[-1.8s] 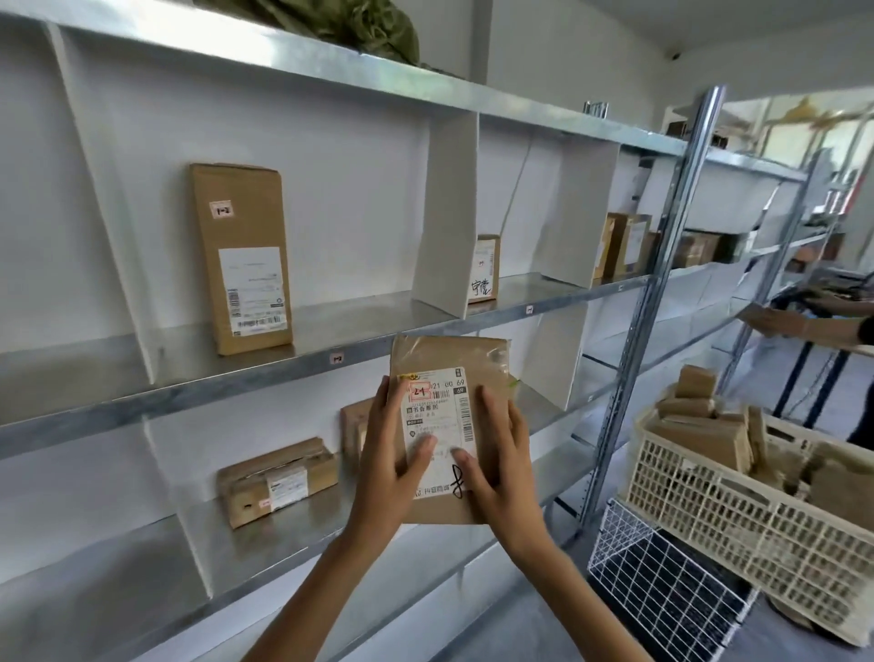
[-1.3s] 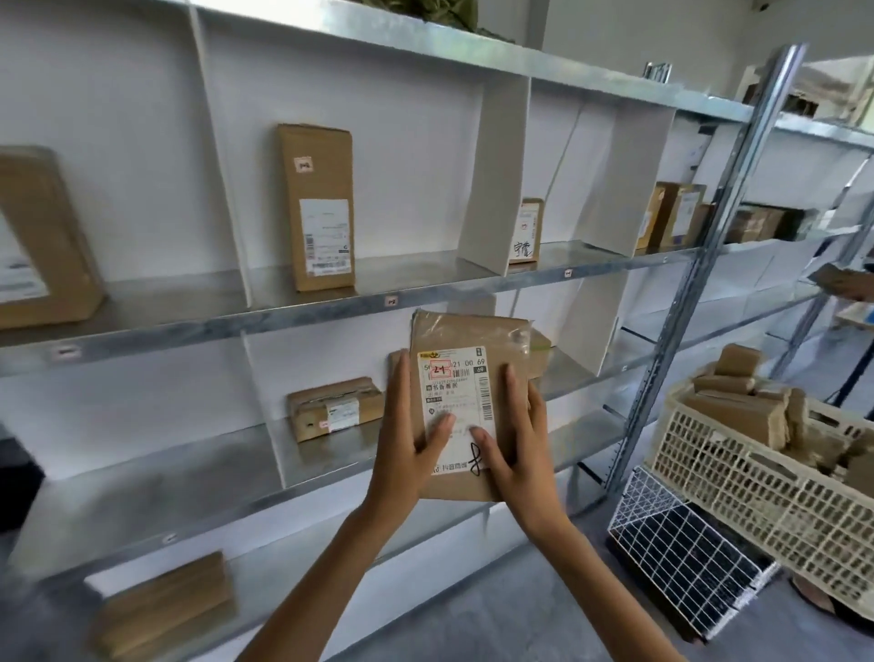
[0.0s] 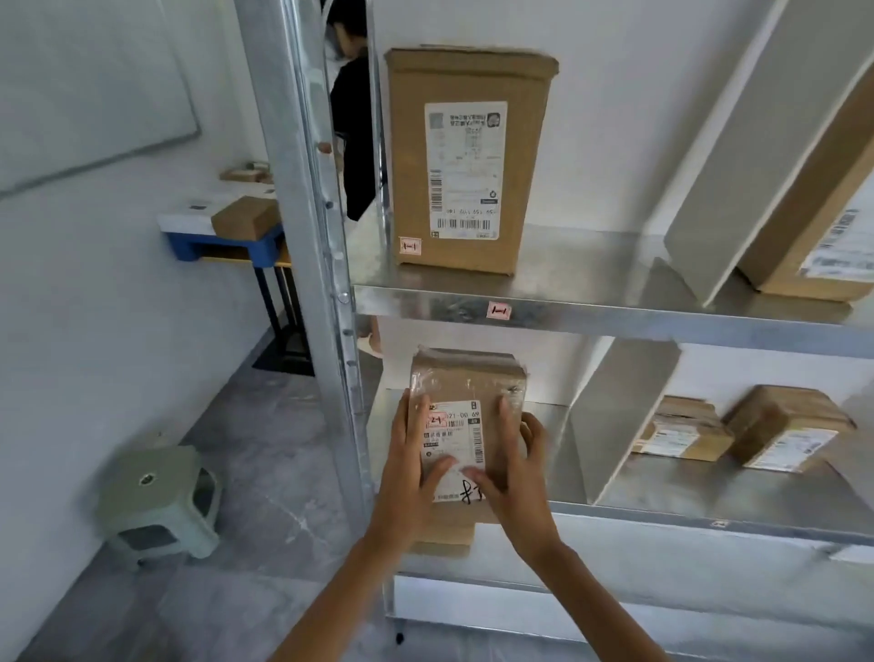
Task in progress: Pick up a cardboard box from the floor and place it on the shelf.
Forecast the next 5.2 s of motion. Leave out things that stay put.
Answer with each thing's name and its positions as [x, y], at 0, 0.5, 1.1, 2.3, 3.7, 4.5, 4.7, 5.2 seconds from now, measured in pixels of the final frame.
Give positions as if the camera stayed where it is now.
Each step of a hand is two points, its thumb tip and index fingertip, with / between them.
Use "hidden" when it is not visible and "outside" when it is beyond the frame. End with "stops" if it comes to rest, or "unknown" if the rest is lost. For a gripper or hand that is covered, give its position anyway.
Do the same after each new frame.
taped cardboard box with white label and black scribble: [464, 434] [431, 366] [425, 366] hidden outside stops
long narrow cardboard box: hidden hidden outside outside [539, 501] [694, 456] [688, 466] [814, 489]
left hand: [452, 445]/[417, 390] [429, 424]/[404, 379] [416, 425]/[403, 391] outside [523, 456]/[449, 407] [730, 466]/[653, 363] [717, 464]/[688, 369] [872, 481]/[829, 368]
right hand: [468, 456]/[509, 393] [449, 436]/[470, 383] [450, 425]/[452, 393] outside [610, 510]/[572, 500] [763, 444]/[680, 416] [782, 459]/[732, 407] outside

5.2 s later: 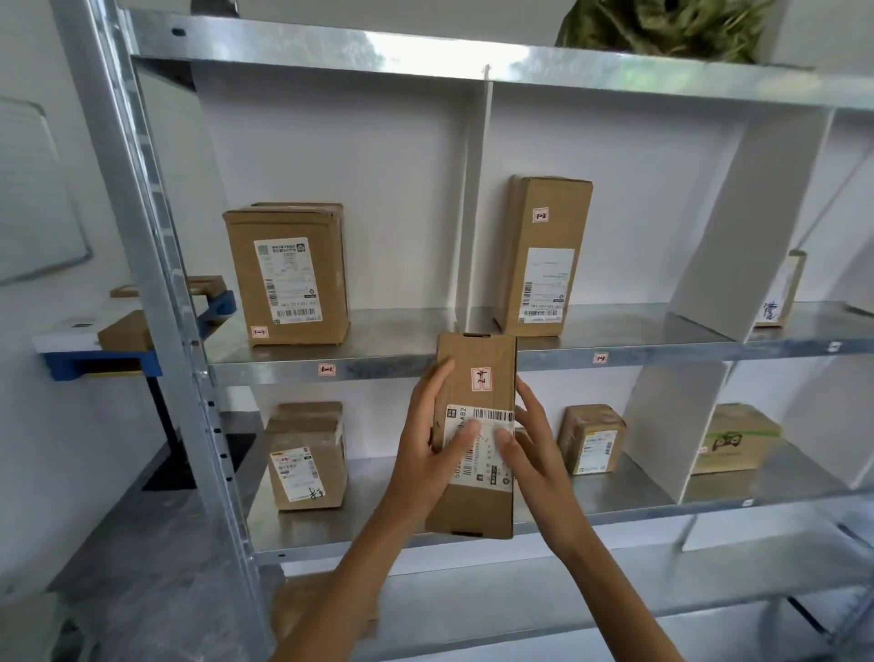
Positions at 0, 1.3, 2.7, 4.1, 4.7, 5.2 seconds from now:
long narrow cardboard box: [474, 434] outside outside outside outside outside
left hand: [477, 417]/[451, 363] outside outside outside outside outside
right hand: [499, 429]/[510, 384] outside outside outside outside outside

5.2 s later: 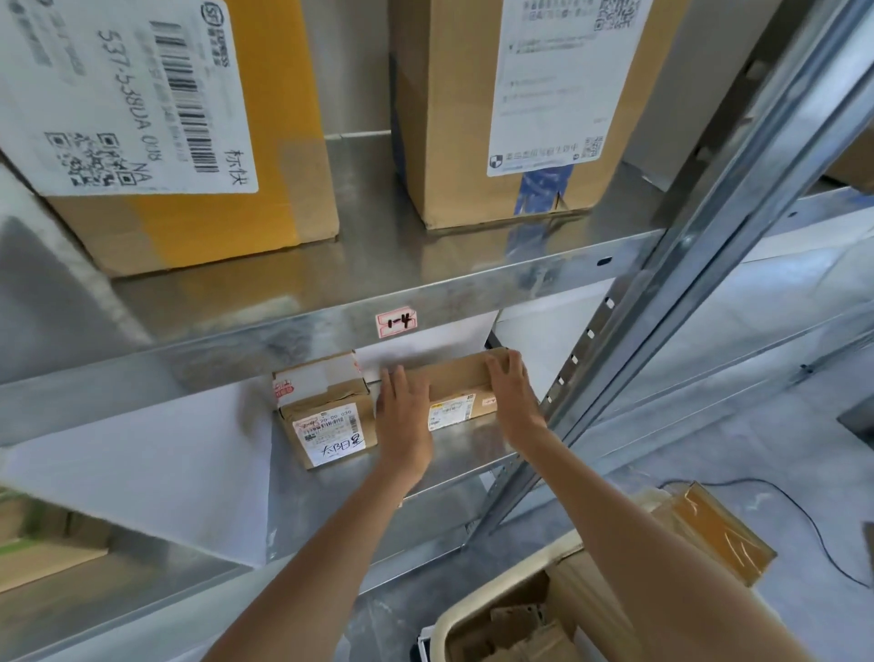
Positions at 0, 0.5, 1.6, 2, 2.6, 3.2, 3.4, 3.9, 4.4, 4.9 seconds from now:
long narrow cardboard box: [453, 390] [452, 397] [387, 454] stops
left hand: [405, 420]/[423, 373] [417, 441]/[414, 406] unknown
right hand: [504, 395]/[487, 357] [496, 420]/[485, 396] unknown

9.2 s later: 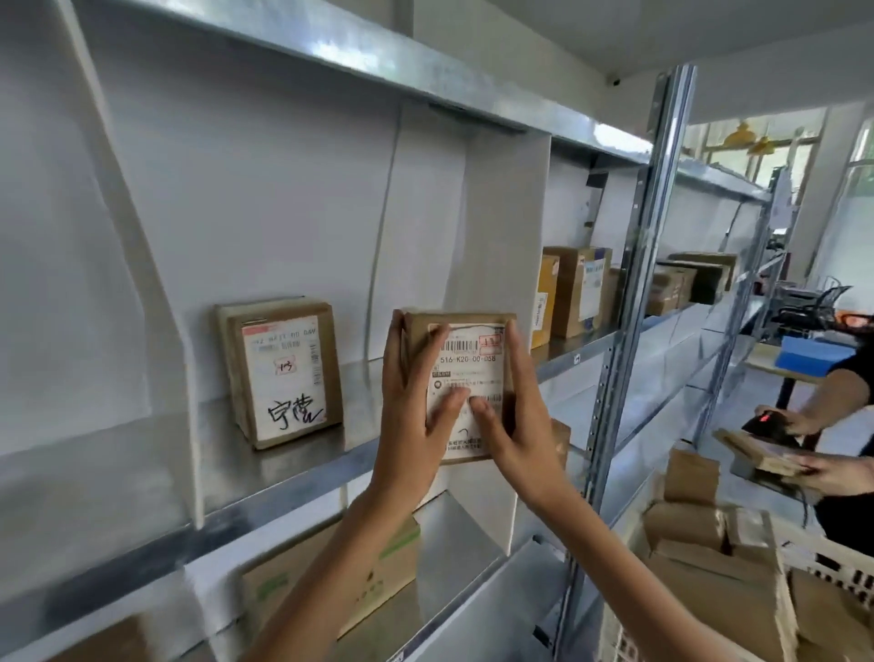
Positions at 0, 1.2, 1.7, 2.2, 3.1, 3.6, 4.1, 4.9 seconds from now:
small cardboard box with red-stamped white label: [457, 386] [469, 315] [556, 350] hidden hidden hidden hidden hidden
left hand: [458, 379]/[439, 323] [433, 347]/[410, 290] outside unknown
right hand: [479, 389]/[517, 322] [435, 347]/[453, 289] outside unknown

